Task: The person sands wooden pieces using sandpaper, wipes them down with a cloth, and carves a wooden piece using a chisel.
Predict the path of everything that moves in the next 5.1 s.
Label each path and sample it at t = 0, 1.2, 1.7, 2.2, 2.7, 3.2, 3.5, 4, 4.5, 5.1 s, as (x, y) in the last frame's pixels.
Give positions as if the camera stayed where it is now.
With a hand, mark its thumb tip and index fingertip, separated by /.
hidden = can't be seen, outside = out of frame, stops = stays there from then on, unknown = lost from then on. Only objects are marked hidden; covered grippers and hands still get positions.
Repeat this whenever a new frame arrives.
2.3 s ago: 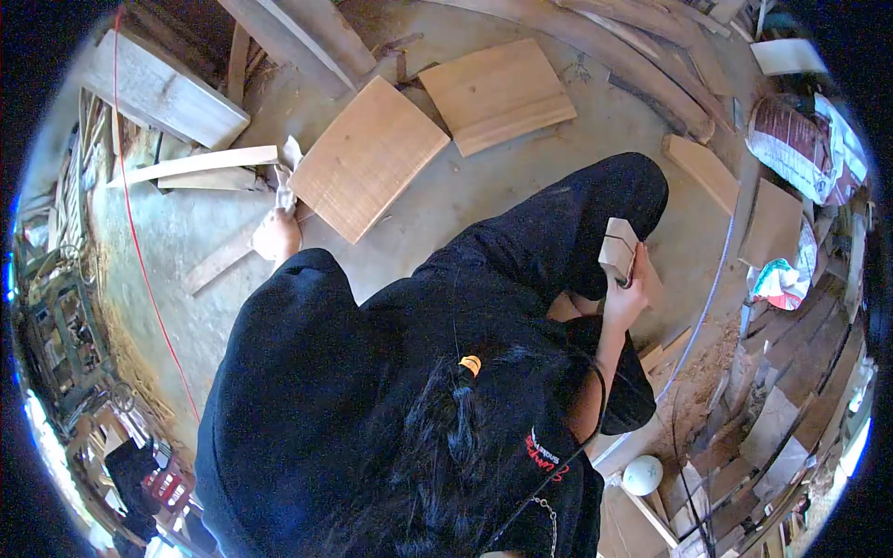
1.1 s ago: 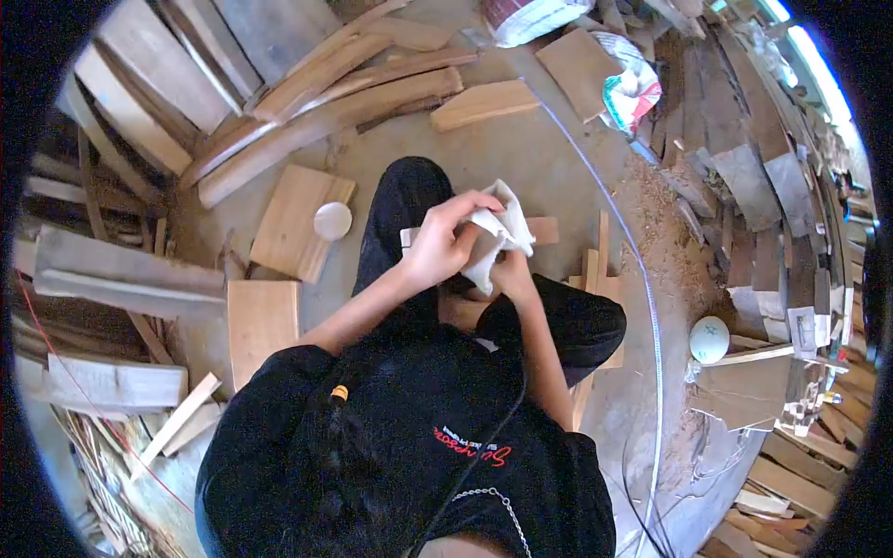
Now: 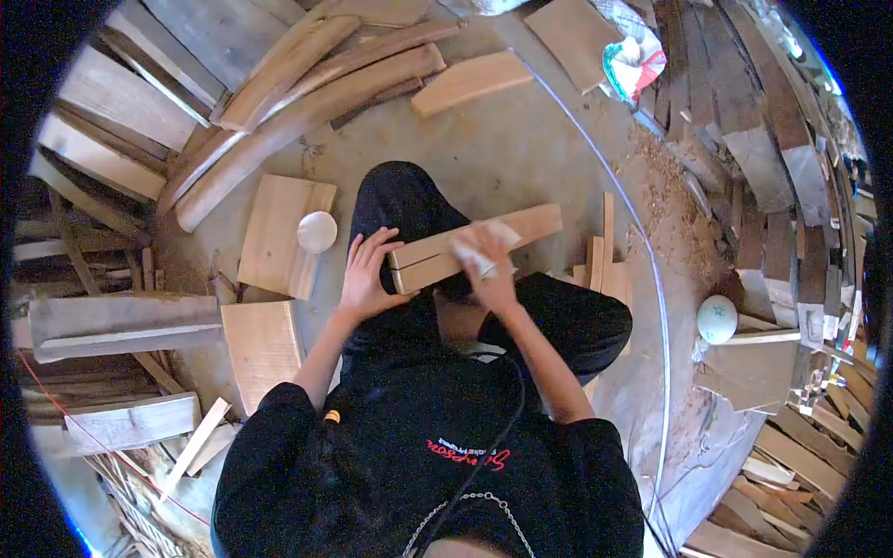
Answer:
white wiping cloth: (484, 248) (521, 234) (542, 232) (546, 218) (491, 238) (542, 216) (484, 235) (553, 219) (508, 221) (496, 228)
right hand: (463, 263)/(463, 236) (495, 238)/(499, 219) (520, 227)/(524, 216) (524, 211)/(541, 205) (466, 244)/(486, 216) (521, 212)/(536, 205) (467, 241)/(474, 218) (537, 206)/(544, 202) (486, 221)/(500, 201) (474, 228)/(495, 211)

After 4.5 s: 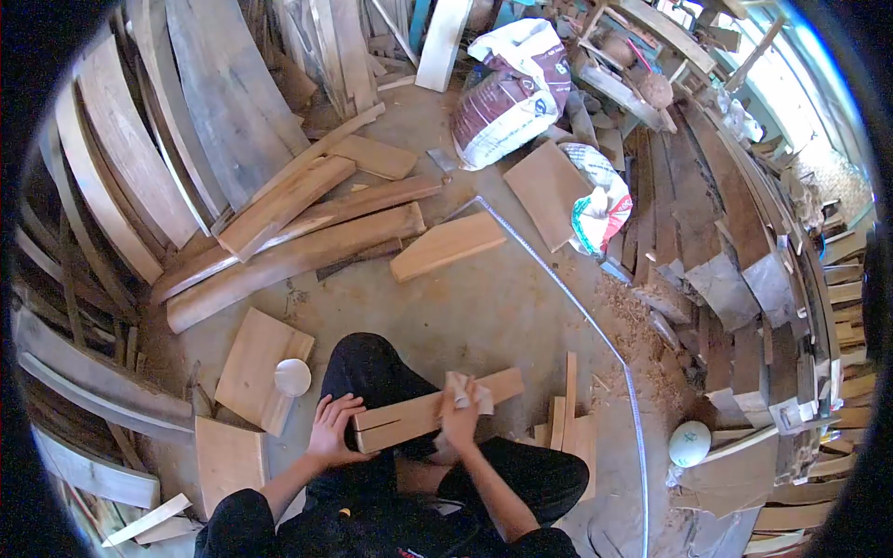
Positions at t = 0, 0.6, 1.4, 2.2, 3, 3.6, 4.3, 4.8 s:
slotted wooden piece: (434, 412) (435, 413) (440, 410) (452, 409) (466, 432) (515, 411) (512, 437) (529, 439)
white wiping cloth: (467, 393) (455, 402) (480, 391) (436, 403) (425, 444) (552, 370) (539, 407) (567, 413)
left hand: (375, 451)/(362, 409) (377, 454)/(363, 411) (378, 453)/(365, 410) (378, 452)/(366, 410) (413, 463)/(405, 420) (533, 406)/(533, 337) (548, 401)/(557, 364) (566, 410)/(562, 360)
right hand: (447, 394)/(461, 375) (434, 402)/(455, 385) (460, 390)/(481, 381) (420, 418)/(423, 396) (415, 465)/(410, 441) (542, 368)/(544, 341) (532, 403)/(535, 379) (557, 411)/(566, 385)

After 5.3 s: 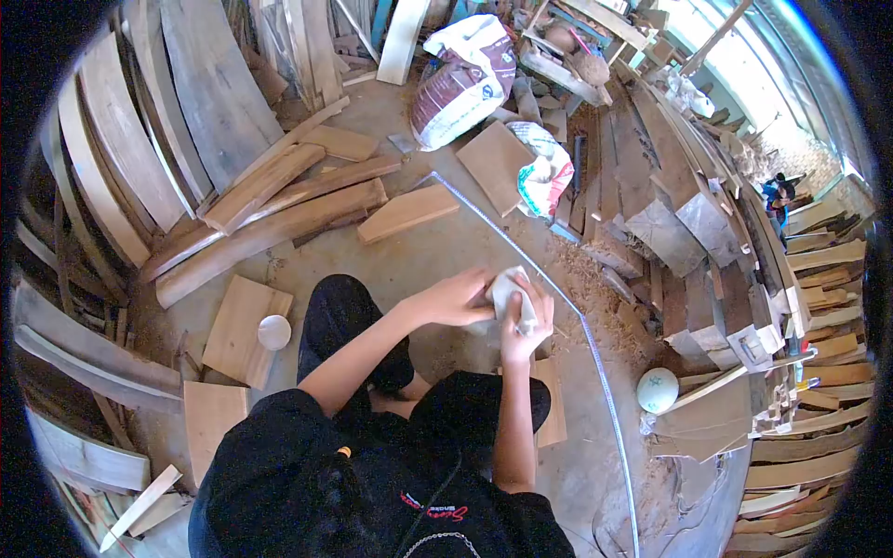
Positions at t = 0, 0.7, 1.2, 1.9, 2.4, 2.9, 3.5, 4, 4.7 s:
slotted wooden piece: (488, 324) (483, 273) (471, 289) (503, 274) (491, 290) (487, 290) (472, 298) (480, 285) (506, 291)
white wiping cloth: (511, 296) (494, 293) (465, 320) (505, 300) (455, 342) (454, 338) (445, 342) (465, 322) (499, 314)
left hand: (495, 314)/(495, 285) (473, 256)/(468, 260) (465, 270)/(452, 273) (501, 258)/(492, 256) (490, 257)/(485, 261) (484, 261)/(482, 255) (462, 269)/(461, 259) (465, 260)/(463, 252) (501, 268)/(490, 273)
right hand: (515, 290)/(520, 277) (502, 292)/(501, 273) (493, 302)/(484, 294) (520, 298)/(514, 285) (490, 323)/(484, 315) (470, 322)/(482, 313) (457, 326)/(487, 310) (473, 302)/(489, 289) (521, 309)/(511, 291)

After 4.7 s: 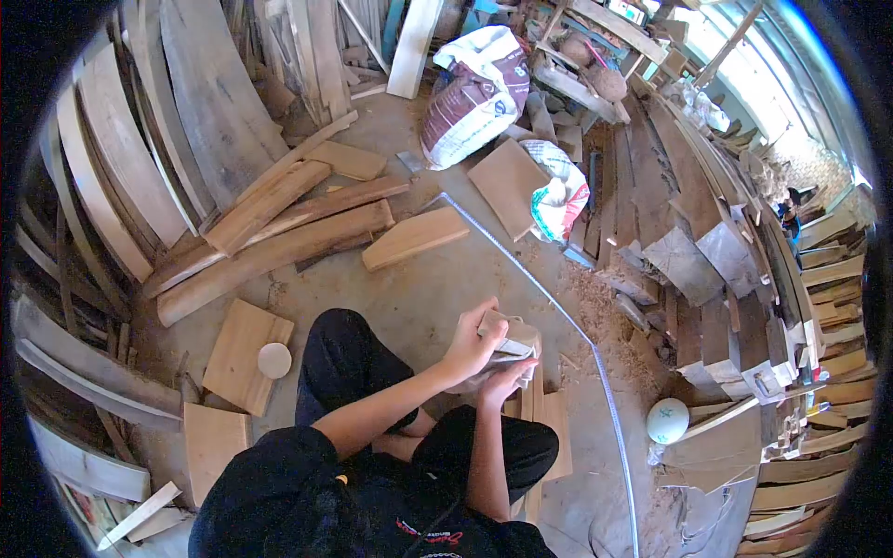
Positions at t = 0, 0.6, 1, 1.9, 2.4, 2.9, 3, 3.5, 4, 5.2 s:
slotted wooden piece: (513, 342) (472, 323) (449, 317) (451, 341) (479, 356) (481, 362) (475, 361) (505, 363) (492, 345) (509, 336)
white wiping cloth: (505, 363) (452, 375) (446, 385) (439, 394) (448, 393) (453, 395) (444, 402) (461, 398) (455, 389) (477, 375)
left hand: (508, 323)/(496, 325) (470, 273)/(469, 281) (432, 259)/(438, 268) (436, 295)/(433, 308) (478, 326)/(470, 331) (470, 342)/(466, 341) (472, 333)/(467, 333) (504, 342)/(491, 339) (485, 318)/(479, 304) (503, 313)/(500, 307)
right hand: (529, 359)/(519, 337) (484, 354)/(476, 346) (475, 357)/(466, 353) (475, 368)/(462, 365) (492, 369)/(476, 363) (485, 370)/(474, 363) (476, 373)/(468, 374) (496, 377)/(483, 369) (494, 360)/(481, 351) (518, 345)/(511, 332)

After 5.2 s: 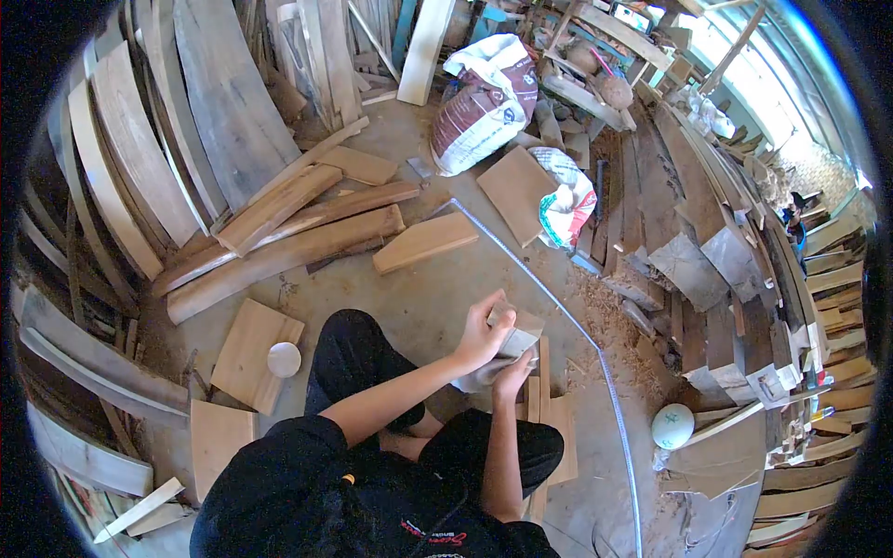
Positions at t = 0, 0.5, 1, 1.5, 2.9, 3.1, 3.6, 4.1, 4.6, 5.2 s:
slotted wooden piece: (518, 336) (476, 328) (490, 312) (498, 369) (540, 375) (524, 375) (534, 375) (511, 380) stops
white wiping cloth: (486, 375) (452, 381) (466, 356) (577, 375) (569, 402) (551, 369) (576, 398) (544, 374) (546, 360) (557, 362)
left hand: (513, 312)/(510, 307) (466, 280)/(468, 272) (480, 276)/(484, 284) (520, 318)/(518, 306) (543, 339)/(536, 334) (539, 337)/(531, 328) (540, 338)/(534, 331) (540, 338)/(541, 337) (534, 333)/(542, 328) (534, 334)/(545, 330)
right hand: (526, 346)/(520, 334) (493, 357)/(482, 352) (512, 325)/(502, 318) (537, 320)/(546, 321) (594, 378)/(601, 367) (556, 354)/(566, 341) (590, 386)/(595, 368) (551, 367)/(558, 346) (546, 353)/(555, 333) (562, 349)/(570, 335)

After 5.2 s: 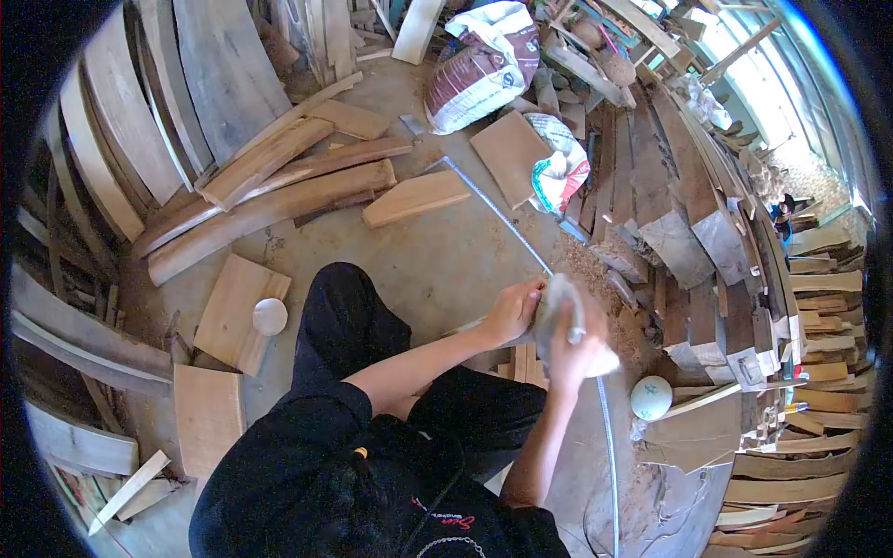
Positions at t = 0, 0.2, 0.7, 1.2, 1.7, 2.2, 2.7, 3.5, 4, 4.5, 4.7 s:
slotted wooden piece: (513, 339) (511, 342) (543, 317) (535, 319) (534, 333) (518, 325) (513, 327) (521, 333) (517, 322) (519, 337) (530, 343)
white wiping cloth: (562, 318) (555, 322) (571, 358) (558, 347) (586, 297) (545, 284) (558, 282) (536, 285) (520, 297) (477, 321) (540, 321)
left hand: (539, 290)/(547, 287) (545, 299)/(550, 295) (538, 286)/(545, 289) (532, 283)/(540, 286) (523, 300)/(527, 299) (520, 279)/(520, 267) (557, 264)/(552, 263) (543, 295)/(544, 280) (510, 291)/(521, 309) (501, 317)/(506, 331) (550, 323)/(553, 328)
right hand: (568, 305)/(575, 293) (562, 310)/(568, 295) (589, 342)/(598, 322) (570, 334)/(576, 320) (600, 289)/(602, 284) (550, 283)/(556, 272) (555, 285)/(591, 266) (564, 286)/(566, 291) (564, 289)/(564, 283) (585, 316)/(580, 306) (593, 332)/(589, 322)

